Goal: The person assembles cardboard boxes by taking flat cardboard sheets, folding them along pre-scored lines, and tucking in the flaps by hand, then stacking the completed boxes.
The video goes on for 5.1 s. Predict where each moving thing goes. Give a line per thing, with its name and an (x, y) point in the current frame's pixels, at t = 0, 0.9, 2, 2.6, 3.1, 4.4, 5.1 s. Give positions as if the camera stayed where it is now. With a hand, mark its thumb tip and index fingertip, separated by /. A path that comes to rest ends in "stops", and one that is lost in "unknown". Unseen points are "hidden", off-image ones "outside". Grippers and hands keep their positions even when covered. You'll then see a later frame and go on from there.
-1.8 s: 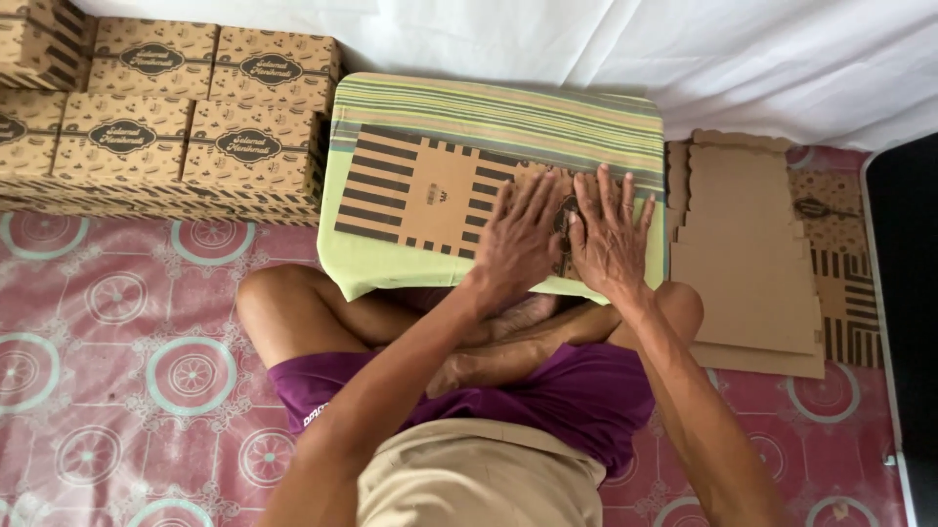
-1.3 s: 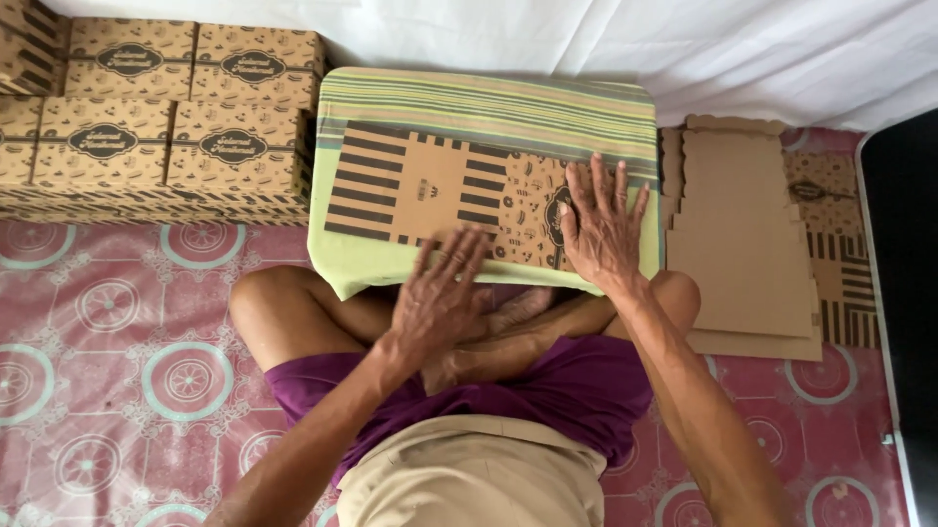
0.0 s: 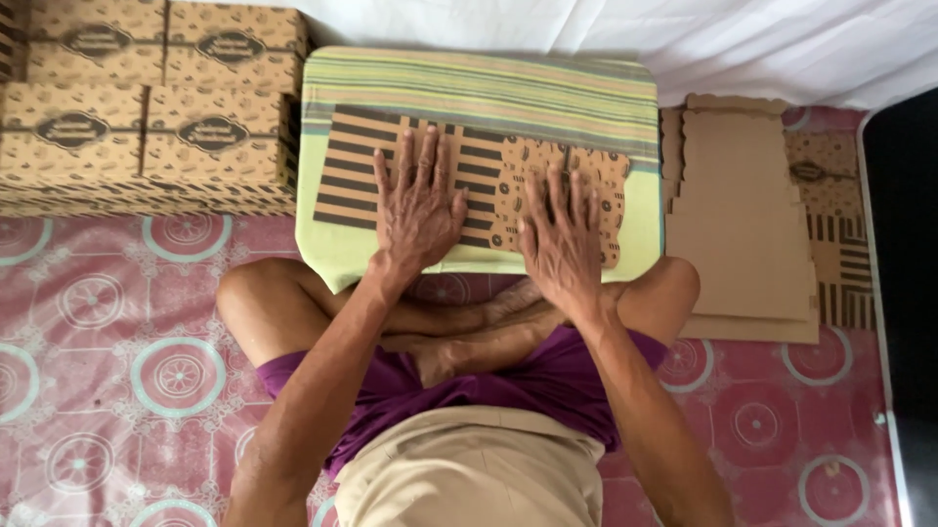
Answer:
printed brown cardboard box blank: (473, 187) (473, 183) (475, 186) (478, 185) (480, 185) (472, 181) (478, 154)
left hand: (463, 194)/(444, 139) (460, 194)/(446, 139) (461, 220)/(448, 171) (371, 195)/(346, 155) (534, 135)/(504, 88) (362, 113)/(344, 80) (337, 72)/(340, 74)
right hand: (524, 223)/(532, 175) (530, 217)/(540, 164) (506, 276)/(516, 225) (512, 276)/(517, 224) (522, 261)/(526, 216) (582, 149)/(579, 126) (612, 114)/(602, 108)

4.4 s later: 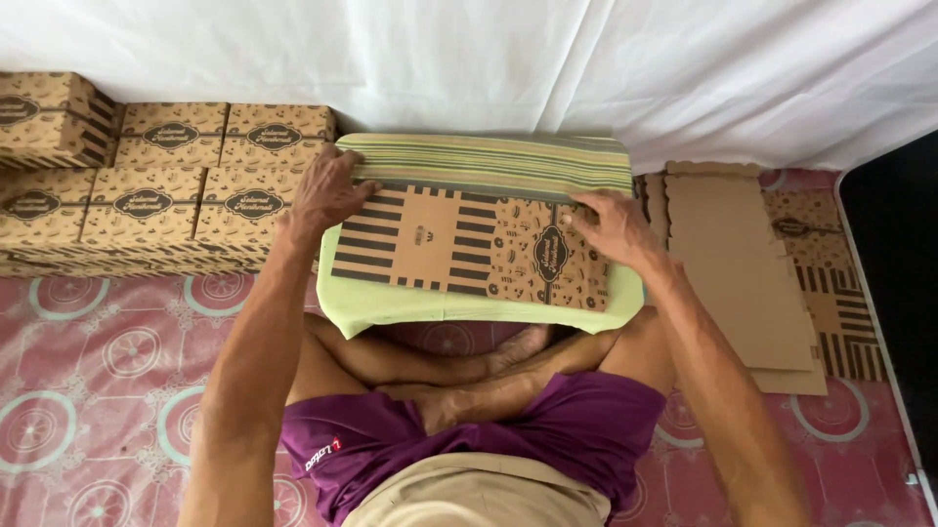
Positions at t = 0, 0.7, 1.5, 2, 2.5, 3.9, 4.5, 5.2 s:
printed brown cardboard box blank: (472, 244) (475, 222) (485, 213) (478, 218) stops
left hand: (375, 187)/(361, 160) (354, 156)/(356, 158) (366, 297)/(369, 289) (393, 295)/(397, 274) (387, 303)/(392, 279) (352, 232)/(336, 214) (379, 192)/(371, 184) (407, 182)/(388, 177)
right hand: (570, 216)/(568, 196) (593, 186)/(584, 182) (544, 293)/(536, 285) (477, 303)/(476, 278) (473, 311)/(476, 276) (487, 312)/(490, 275) (484, 199)/(490, 190) (484, 191)/(483, 190)

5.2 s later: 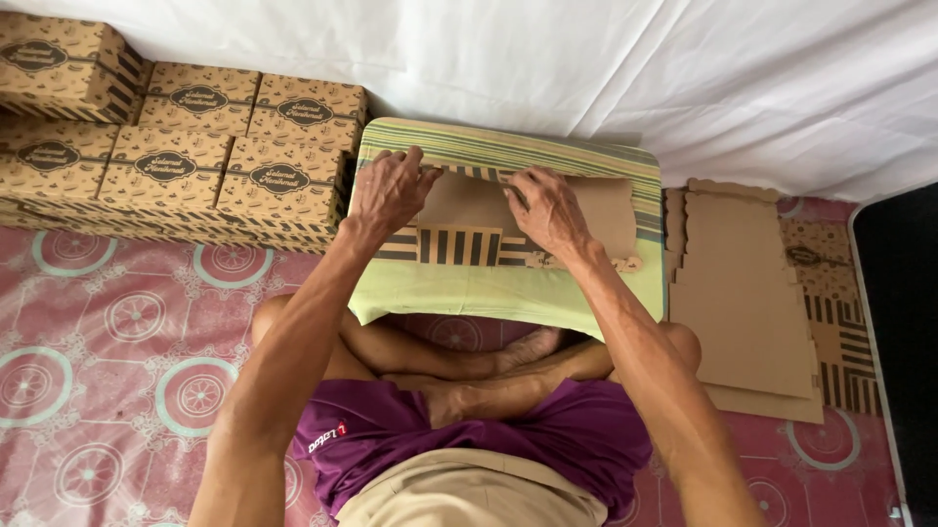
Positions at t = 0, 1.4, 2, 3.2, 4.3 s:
left hand: (433, 174)/(415, 167) (424, 192)/(420, 162) (416, 191)/(405, 158) (425, 203)/(410, 165) (435, 182)/(422, 164)
right hand: (510, 189)/(509, 188) (490, 201)/(498, 175) (492, 205)/(500, 176) (504, 202)/(503, 169) (641, 253)/(641, 250)

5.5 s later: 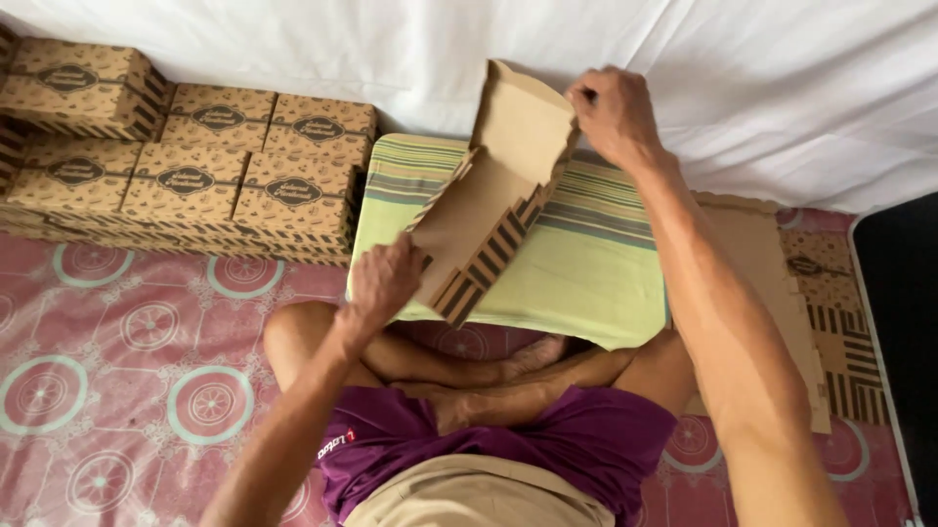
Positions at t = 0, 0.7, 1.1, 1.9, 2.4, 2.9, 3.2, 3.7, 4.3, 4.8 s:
printed brown cardboard box blank: (491, 193) (477, 190) (481, 194) (497, 214) stops
left hand: (410, 247)/(403, 258) (389, 225)/(370, 242) (401, 234)/(391, 239) (435, 290)/(414, 252) (451, 298)/(452, 281) (481, 306)/(473, 288) (478, 288)/(468, 294) (456, 290)/(451, 286) (456, 292)/(445, 288) (456, 292)/(443, 285)
right hand: (574, 97)/(571, 101) (468, 229)/(517, 197) (525, 247)/(530, 239) (553, 324)/(564, 269) (563, 284)/(576, 250) (515, 289)/(497, 278) (504, 291)/(490, 283) (484, 302)/(493, 294) (483, 288)/(487, 290) (475, 286)/(483, 293)

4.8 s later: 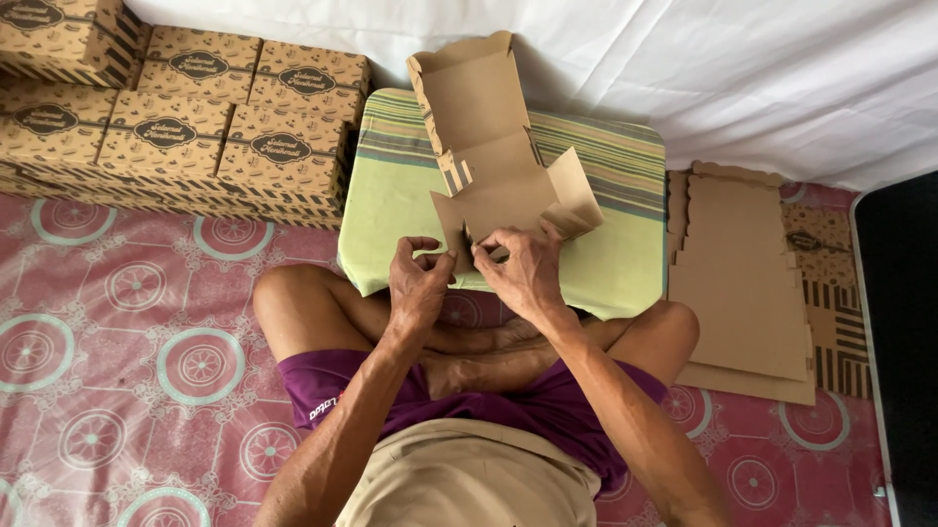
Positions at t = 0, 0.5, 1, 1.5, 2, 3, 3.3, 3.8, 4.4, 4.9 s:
left hand: (452, 254)/(438, 248) (449, 255)/(441, 247) (456, 257)/(443, 248) (462, 254)/(448, 247) (481, 249)/(461, 249) (463, 246)/(468, 256) (471, 243)/(475, 253) (460, 253)/(469, 256) (457, 264)/(470, 266) (416, 197)/(426, 207)
right hand: (471, 247)/(478, 255) (474, 246)/(481, 256) (473, 247)/(479, 255) (478, 245)/(485, 253) (483, 248)/(486, 255) (487, 246)/(477, 238) (482, 250)/(476, 244) (469, 250)/(481, 249) (481, 248)/(480, 246) (508, 251)/(502, 250)

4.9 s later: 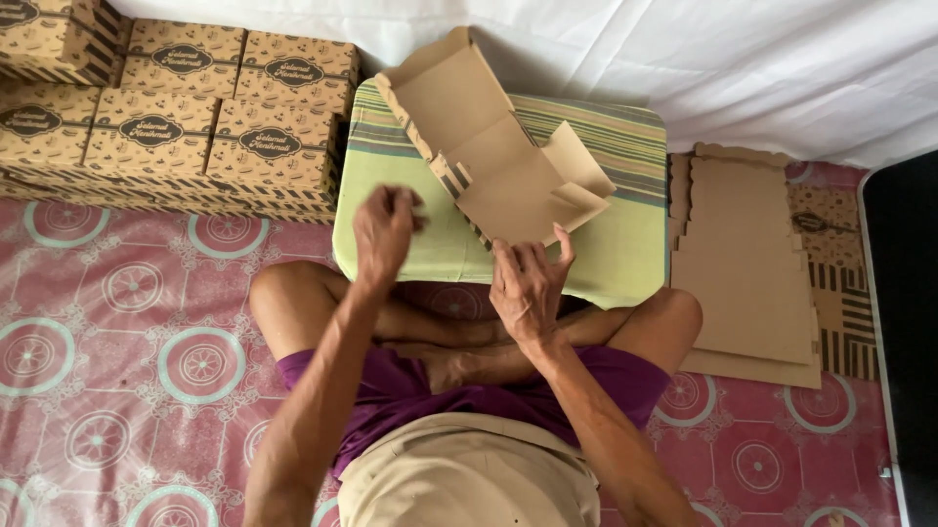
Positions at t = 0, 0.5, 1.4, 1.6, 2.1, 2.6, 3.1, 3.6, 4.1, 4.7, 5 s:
printed brown cardboard box blank: (494, 157) (499, 156) (511, 153) (512, 154) (505, 164) stops
left hand: (408, 192)/(418, 202) (441, 133)/(432, 170) (462, 158)/(440, 157) (464, 179)/(445, 169) (454, 185)/(441, 183) (454, 201)/(449, 208) (470, 205)/(461, 212) (470, 213)/(451, 208) (472, 208)/(451, 210) (471, 205)/(457, 208) (475, 201)/(462, 209)
right hand: (502, 245)/(496, 245) (511, 247)/(504, 244) (508, 243)/(506, 241) (506, 249)/(506, 245) (490, 204)/(484, 184) (480, 207)/(474, 204) (489, 206)/(484, 200) (488, 199)/(487, 196) (488, 201)/(489, 199) (485, 194)/(488, 203) (480, 198)/(477, 199)

